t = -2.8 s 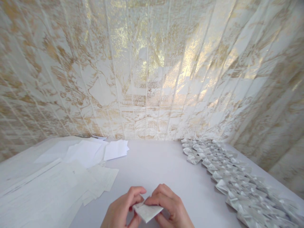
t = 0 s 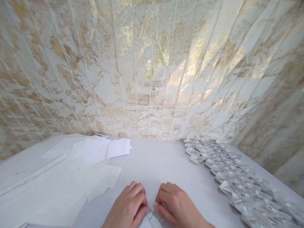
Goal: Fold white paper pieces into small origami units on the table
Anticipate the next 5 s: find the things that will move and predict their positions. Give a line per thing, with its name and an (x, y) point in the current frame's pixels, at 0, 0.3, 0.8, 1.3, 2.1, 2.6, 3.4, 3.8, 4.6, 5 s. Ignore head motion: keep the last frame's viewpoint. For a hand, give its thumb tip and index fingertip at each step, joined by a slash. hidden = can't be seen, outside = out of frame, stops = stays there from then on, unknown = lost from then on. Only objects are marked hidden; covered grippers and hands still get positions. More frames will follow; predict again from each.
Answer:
left hand: (144, 206)/(144, 213) (145, 205)/(146, 211) (144, 205)/(146, 209) (143, 203)/(146, 209) (145, 211)/(156, 209) (142, 212)/(155, 205) (141, 210)/(150, 206) (142, 211)/(151, 209) (142, 202)/(147, 208) (146, 202)/(148, 205)
right hand: (159, 207)/(157, 208) (162, 202)/(160, 205) (166, 212)/(162, 209) (164, 202)/(162, 206) (163, 196)/(161, 199) (162, 195)/(161, 199) (169, 202)/(158, 196) (171, 205)/(158, 194) (161, 200)/(159, 203) (161, 200)/(158, 202)

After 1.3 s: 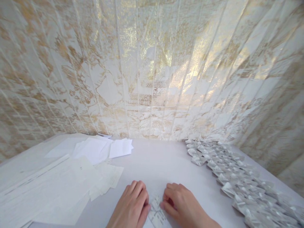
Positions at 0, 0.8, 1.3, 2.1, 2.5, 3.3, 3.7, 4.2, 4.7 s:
small folded white printed paper: (156, 211) (158, 209) (158, 209) (159, 208) (159, 207) (155, 206) (155, 207) (154, 204) (156, 207)
left hand: (145, 203)/(148, 209) (147, 211)/(157, 209) (144, 212)/(157, 206) (143, 210)/(152, 207) (144, 212)/(153, 209) (144, 202)/(149, 208) (148, 203)/(150, 205) (148, 201)/(155, 188) (145, 207)/(158, 194)
right hand: (165, 203)/(164, 207) (165, 196)/(163, 199) (164, 195)/(163, 199) (171, 203)/(160, 196) (173, 206)/(159, 194) (162, 201)/(161, 203) (163, 201)/(160, 202) (164, 204)/(157, 194) (170, 209)/(158, 198)

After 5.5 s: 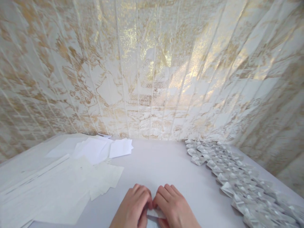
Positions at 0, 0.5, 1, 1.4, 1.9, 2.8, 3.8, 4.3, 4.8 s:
small folded white printed paper: (154, 212) (154, 206) (154, 199) (153, 199) (154, 200) (152, 196) (150, 195) (153, 204) (156, 206)
left hand: (137, 214)/(148, 211) (145, 213)/(147, 214) (145, 202)/(146, 208) (143, 200)/(148, 203) (145, 201)/(154, 199) (148, 198)/(152, 197) (154, 199)/(150, 187) (157, 209)/(159, 206) (156, 218)/(157, 210)
right hand: (165, 214)/(155, 209) (165, 213)/(158, 211) (164, 198)/(162, 204) (165, 200)/(161, 200) (166, 203)/(158, 196) (161, 202)/(152, 199) (160, 193)/(153, 188) (155, 199)/(156, 202) (157, 194)/(158, 201)

